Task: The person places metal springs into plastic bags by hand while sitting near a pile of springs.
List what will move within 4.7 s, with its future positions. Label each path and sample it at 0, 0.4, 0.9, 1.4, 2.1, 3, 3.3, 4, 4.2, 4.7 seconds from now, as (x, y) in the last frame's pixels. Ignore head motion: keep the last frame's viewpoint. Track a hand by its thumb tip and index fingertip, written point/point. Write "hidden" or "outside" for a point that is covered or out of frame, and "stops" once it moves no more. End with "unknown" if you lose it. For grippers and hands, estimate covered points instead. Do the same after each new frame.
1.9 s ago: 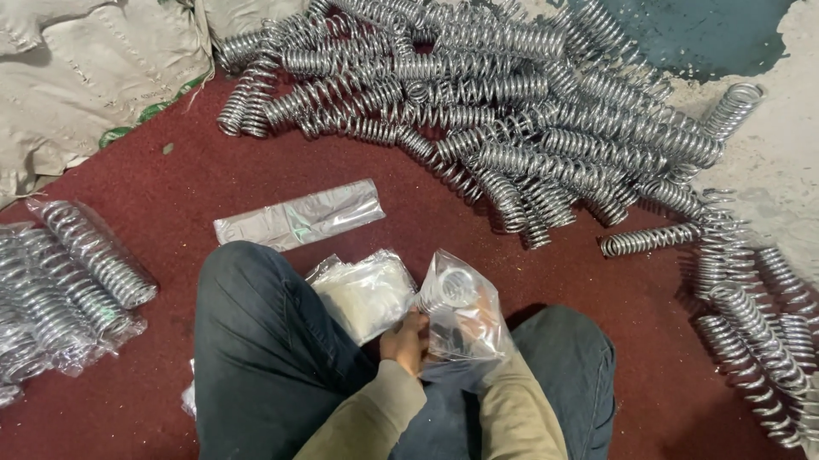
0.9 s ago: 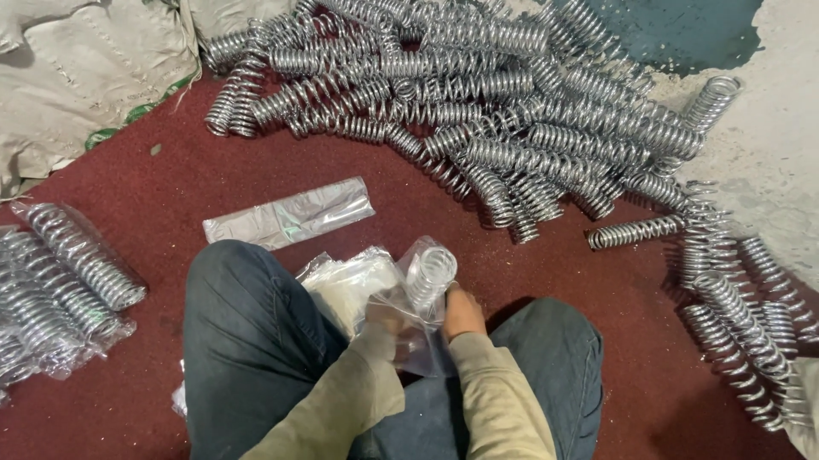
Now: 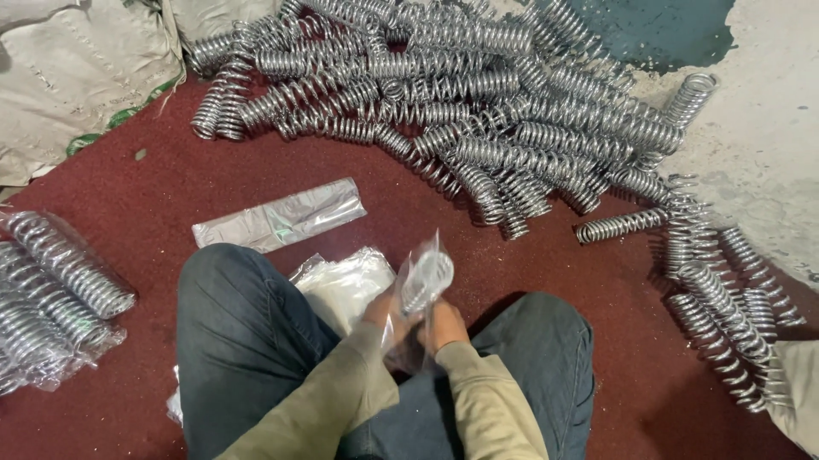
metal coil spring: (424, 284) (424, 323) (446, 360) (251, 229) (86, 237) (100, 239) stops
clear plastic bag: (420, 291) (419, 321) (446, 360) (251, 229) (86, 237) (100, 239) stops
clear plastic bag: hidden hidden hidden hidden hidden (309, 191) (326, 187) (445, 351) (384, 383) (363, 340)
left hand: (421, 315)/(411, 269) (427, 352)/(419, 296) (469, 374)/(467, 328) (201, 210)/(228, 202) (167, 281)/(146, 264) (307, 186)/(303, 190) (327, 194)/(318, 189) unknown
right hand: (421, 331)/(429, 316) (440, 313)/(437, 306) (458, 354)/(448, 302) (393, 344)/(394, 323) (533, 194)/(550, 191) (412, 279)/(428, 276) (400, 273)/(438, 233) (506, 293)/(508, 297) (445, 329)/(454, 341) (458, 258)/(452, 262)

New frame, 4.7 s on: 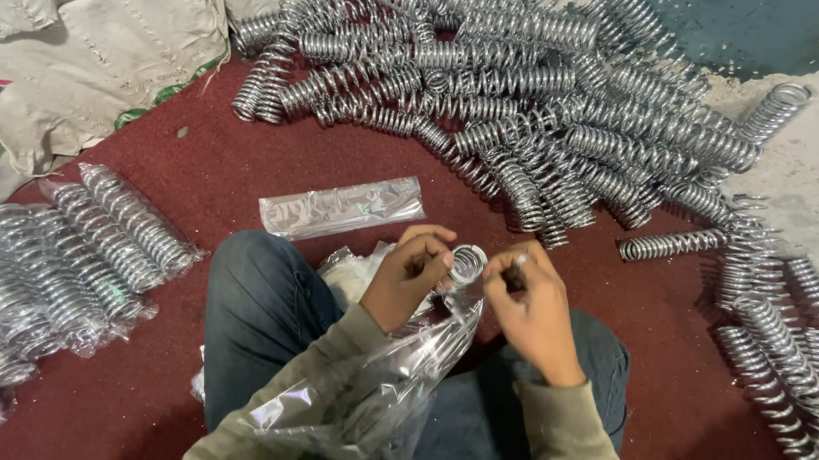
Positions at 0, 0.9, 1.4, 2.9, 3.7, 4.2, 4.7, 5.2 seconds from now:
metal coil spring: (461, 267) (455, 271) (443, 286) (80, 232) (71, 245) stops
clear plastic bag: (390, 371) (441, 319) (443, 287) (79, 232) (71, 245) stops
metal coil spring: hidden hidden hidden (515, 186) (479, 248) (458, 293) (452, 283) (452, 283)
clear plastic bag: hidden hidden hidden (420, 358) (349, 300) (341, 313) (400, 362) (431, 397)
left hand: (451, 256)/(451, 275) (417, 282)/(418, 252) (450, 325)/(435, 286) (174, 272)/(146, 246) (365, 299)/(342, 263) (336, 298)/(344, 253) (379, 343)/(401, 268) (433, 354)/(450, 384)
right hand: (492, 275)/(485, 278) (451, 288)/(456, 273) (440, 351)/(455, 291) (515, 245)/(527, 233) (485, 278)/(472, 270) (428, 299)/(443, 280) (453, 287)/(448, 295) (477, 347)/(479, 372)

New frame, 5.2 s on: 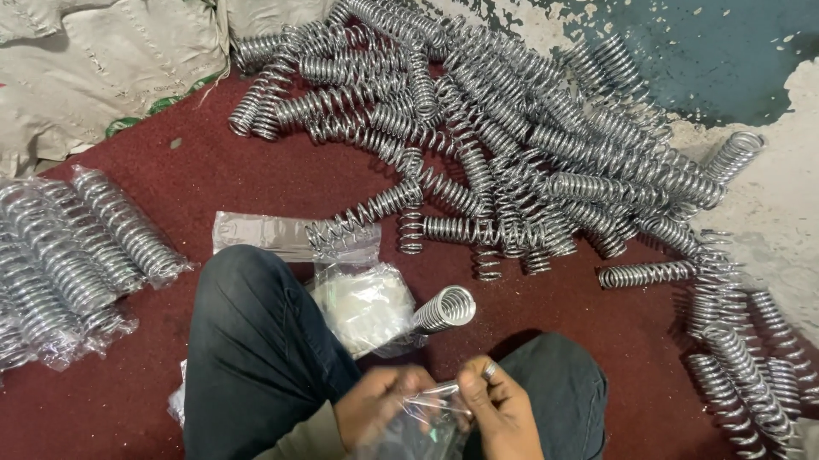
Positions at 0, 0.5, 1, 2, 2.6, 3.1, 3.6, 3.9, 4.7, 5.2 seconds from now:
metal coil spring: (443, 309) (452, 304) (450, 316) (430, 398) (206, 226) (63, 258) (107, 244) stops
clear plastic bag: (416, 422) (469, 370) (450, 316) (429, 400) (202, 227) (62, 258) (107, 244) stops
metal coil spring: (471, 231) (471, 231) (471, 231) (471, 231) (471, 231) (471, 231) (484, 244) (447, 326) (453, 321) (453, 321)
clear plastic bag: hidden hidden hidden hidden hidden hidden (315, 241) (307, 230) (377, 382) outside
left hand: (419, 378)/(435, 408) (444, 279)/(444, 294) (419, 317)/(409, 294) (457, 383)/(462, 384) (231, 273)/(251, 261) (122, 311)/(98, 268) (300, 224)/(296, 211) (286, 224)/(286, 227) (301, 398)/(315, 401) outside/(460, 445)
right hand: (462, 371)/(463, 397) (479, 291)/(469, 297) (439, 314)/(442, 306) (440, 394)/(443, 395) (424, 403)/(427, 381) (518, 271)/(548, 260) (496, 249)/(515, 258) (448, 331)/(469, 341) (438, 353)/(429, 340) (463, 380)/(460, 377)

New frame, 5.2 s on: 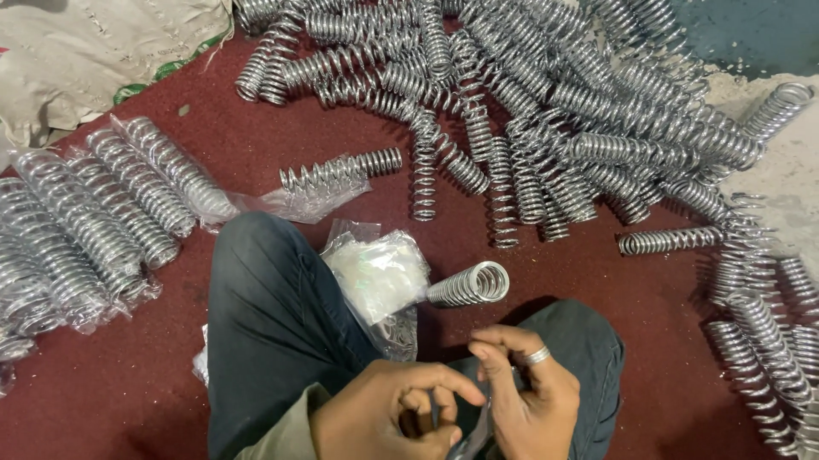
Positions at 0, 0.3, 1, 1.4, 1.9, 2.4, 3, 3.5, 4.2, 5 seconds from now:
metal coil spring: (468, 285) (468, 285) (468, 285) (468, 285) (470, 285) (475, 289) (471, 294) (470, 287) (445, 349) (174, 167)
clear plastic bag: (476, 432) (480, 426) (399, 413) (423, 377) (461, 368) (462, 355) (515, 256) (487, 281) (445, 346) (174, 167)
left hand: (457, 432)/(478, 404) (485, 430)/(479, 417) (477, 376)/(483, 376) (457, 298)/(457, 316) (455, 264)/(456, 277) (442, 271)/(449, 286) (439, 281)/(438, 285) (440, 307)/(444, 268) (459, 358)/(466, 309) (195, 240)/(224, 205)
right hand: (481, 342)/(478, 338) (467, 354)/(473, 352) (511, 368)/(508, 381) (500, 332)/(493, 338) (479, 284)/(476, 282) (475, 287)/(479, 274) (476, 291)/(480, 285) (470, 314)/(474, 310) (453, 337)/(448, 334) (423, 375)/(426, 353)

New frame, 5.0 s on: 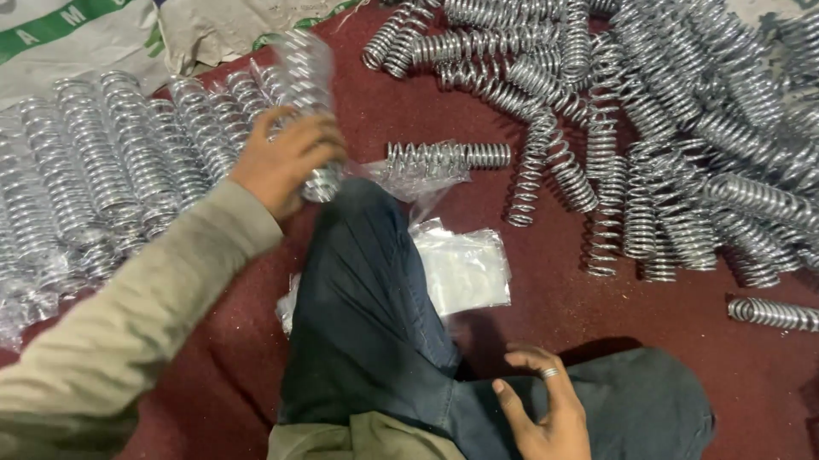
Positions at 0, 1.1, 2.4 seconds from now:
metal coil spring: (448, 157) (493, 268) (588, 306)
left hand: (307, 188)/(343, 162) (558, 188)/(531, 226) (500, 368)/(501, 404)
right hand: (499, 379)/(506, 359) (478, 283)/(492, 252) (630, 384)/(623, 388)

